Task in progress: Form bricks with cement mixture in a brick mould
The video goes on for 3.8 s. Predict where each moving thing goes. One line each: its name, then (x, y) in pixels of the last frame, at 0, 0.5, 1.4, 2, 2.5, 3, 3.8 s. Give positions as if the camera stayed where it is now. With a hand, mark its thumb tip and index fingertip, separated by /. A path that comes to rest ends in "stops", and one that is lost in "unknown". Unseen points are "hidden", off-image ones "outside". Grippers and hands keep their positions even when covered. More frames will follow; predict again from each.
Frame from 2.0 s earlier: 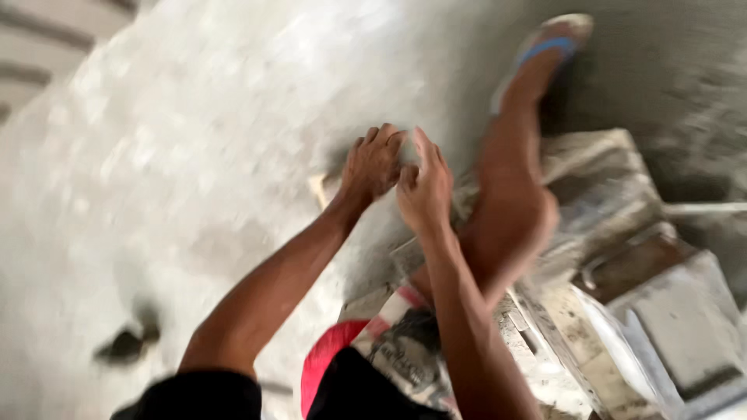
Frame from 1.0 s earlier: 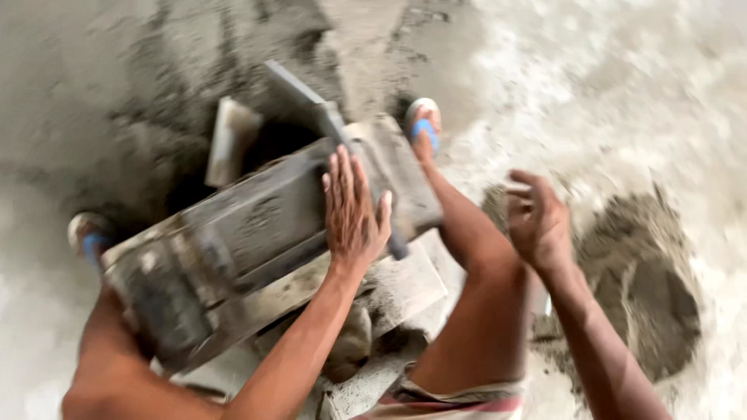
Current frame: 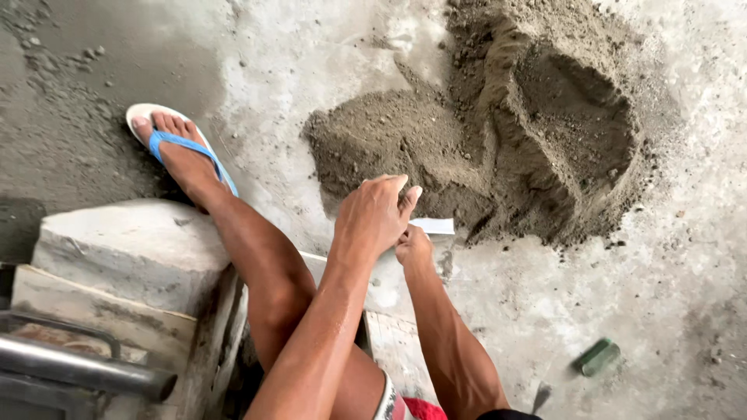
flat metal scraper plate: (431, 226) (451, 218) outside outside outside outside outside
left hand: (417, 194)/(405, 185) (334, 230)/(327, 188) outside outside outside outside outside
right hand: (405, 229)/(405, 227) (433, 233)/(449, 231) outside outside outside outside/(15, 399) outside

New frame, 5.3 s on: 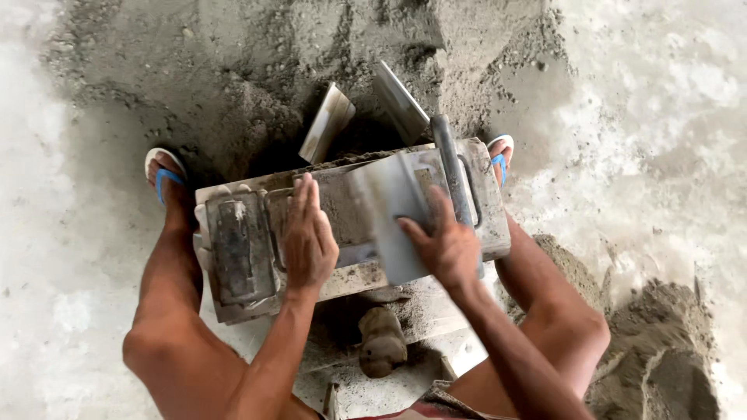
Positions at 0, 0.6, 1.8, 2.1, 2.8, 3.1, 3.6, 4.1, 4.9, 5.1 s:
flat metal scraper plate: (394, 216) (478, 202) (628, 279) (682, 365) (586, 315) stops
rectangular metal press lid: (242, 251) (242, 251) (242, 251) (242, 251) (242, 251) (237, 248) (272, 232) (380, 218) (381, 218) (378, 209)
metal pipe: (456, 196) (456, 196) (456, 196) (456, 196) (456, 196) (456, 196) (456, 196) (454, 209) (486, 239) (450, 214)
left hand: (317, 214)/(312, 182) (331, 214)/(324, 183) (574, 223)/(579, 217) (686, 346)/(674, 340) (440, 231)/(446, 216) (246, 242)/(216, 253) (283, 239)/(252, 227) (401, 236)/(382, 207) (418, 234)/(384, 198) (381, 250)/(349, 184)
right hand: (396, 226)/(427, 195) (471, 204)/(494, 195) (639, 308)/(649, 292) (668, 383)/(693, 369) (492, 248)/(491, 236) (329, 262)/(310, 253) (492, 227)/(492, 226) (478, 222)/(468, 225) (480, 204)/(468, 201) (421, 224)/(426, 229)

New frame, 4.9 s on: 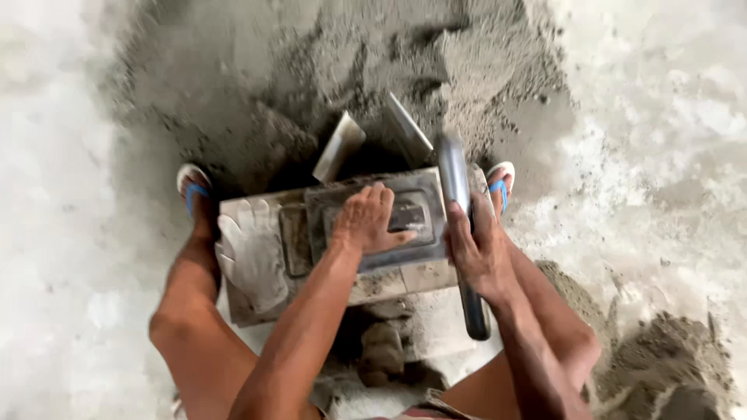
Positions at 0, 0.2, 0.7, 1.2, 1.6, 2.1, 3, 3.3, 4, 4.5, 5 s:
metal brick mould with handles: (376, 222) (376, 222) (376, 222) (376, 222) (376, 222) (376, 219) (382, 263) (360, 190) (388, 367) (391, 365) (388, 372)
rectangular metal press lid: (379, 219) (375, 212) (374, 217) (375, 214) (370, 217) (377, 218) (382, 264) (359, 191) (391, 374) (397, 377) (389, 380)
metal pipe: (463, 237) (432, 212) (411, 256) (398, 261) (397, 255) (493, 236) (474, 222) stops
left hand: (410, 234)/(382, 200) (376, 247)/(351, 186) (364, 254)/(344, 197) (359, 253)/(341, 196) (357, 254)/(338, 197) (290, 193)/(285, 202) (287, 271)/(296, 284) (282, 153)/(273, 171) (287, 336)/(294, 360) (292, 366)/(298, 388) (287, 351)/(292, 373)
right hand: (458, 205)/(451, 203) (405, 219)/(412, 226) (379, 219)/(385, 239) (371, 230)/(384, 254) (370, 229)/(385, 251) (477, 208)/(488, 232) (432, 184)/(430, 186) (440, 161)/(434, 167) (480, 316)/(462, 327) (488, 304)/(485, 325) (493, 320)/(481, 350)

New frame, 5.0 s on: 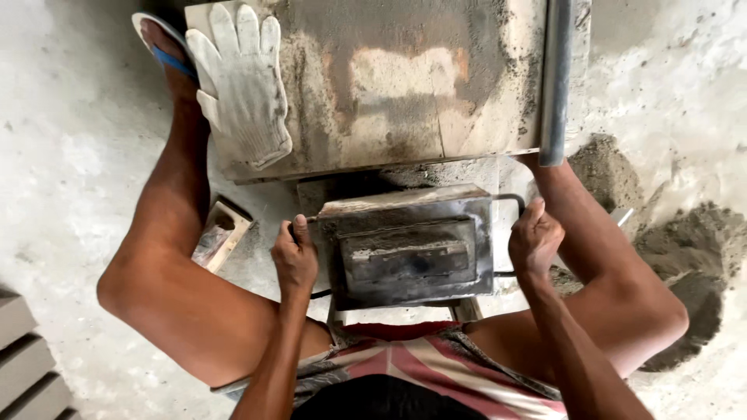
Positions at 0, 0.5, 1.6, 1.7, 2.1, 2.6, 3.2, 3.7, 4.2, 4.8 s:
metal brick mould with handles: (411, 251) (406, 214) (412, 202) (412, 202) (412, 202) (412, 202) (412, 202) (412, 202) hidden hidden
rectangular metal press lid: (409, 258) (409, 292) (374, 214) (319, 154) (221, 69) (235, 90) (235, 90) hidden hidden hidden
moulded cement brick: hidden (409, 241) (409, 241) (409, 241) (409, 241) (409, 241) (402, 223) hidden hidden outside
left hand: (297, 222)/(303, 245) (331, 213)/(326, 218) (382, 231)/(354, 190) (337, 172)/(292, 146) (246, 75)/(202, 81) (294, 203)/(320, 201) (311, 205)/(335, 207) unknown
right hand: (540, 204)/(516, 235) (490, 197)/(480, 210) (408, 254)/(418, 205) (350, 202)/(354, 150) (273, 106)/(259, 62) (508, 211)/(495, 205) (481, 200)/(449, 204) unknown

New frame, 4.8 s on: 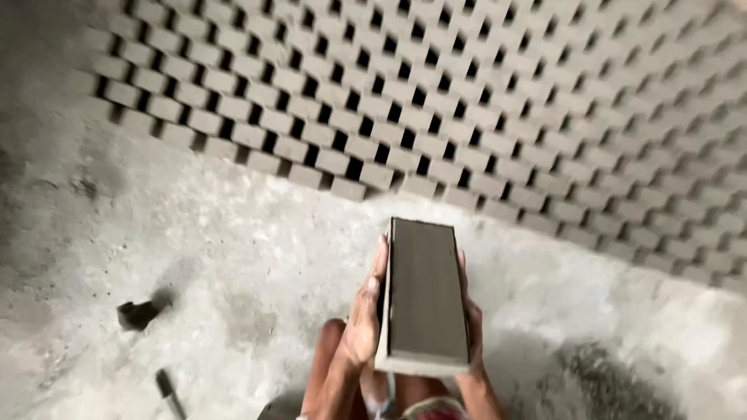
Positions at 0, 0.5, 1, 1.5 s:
moulded cement brick: (423, 294) (396, 219) (402, 225) (400, 213)
thin wooden base board: hidden (389, 253) (394, 247) (399, 235)
left hand: (372, 282)/(387, 243) (376, 209)/(379, 200) (380, 218)/(382, 210) (371, 211)/(373, 209)
right hand: (458, 294)/(458, 256) (411, 238)/(412, 228) (414, 229)/(411, 225) (407, 227)/(400, 225)

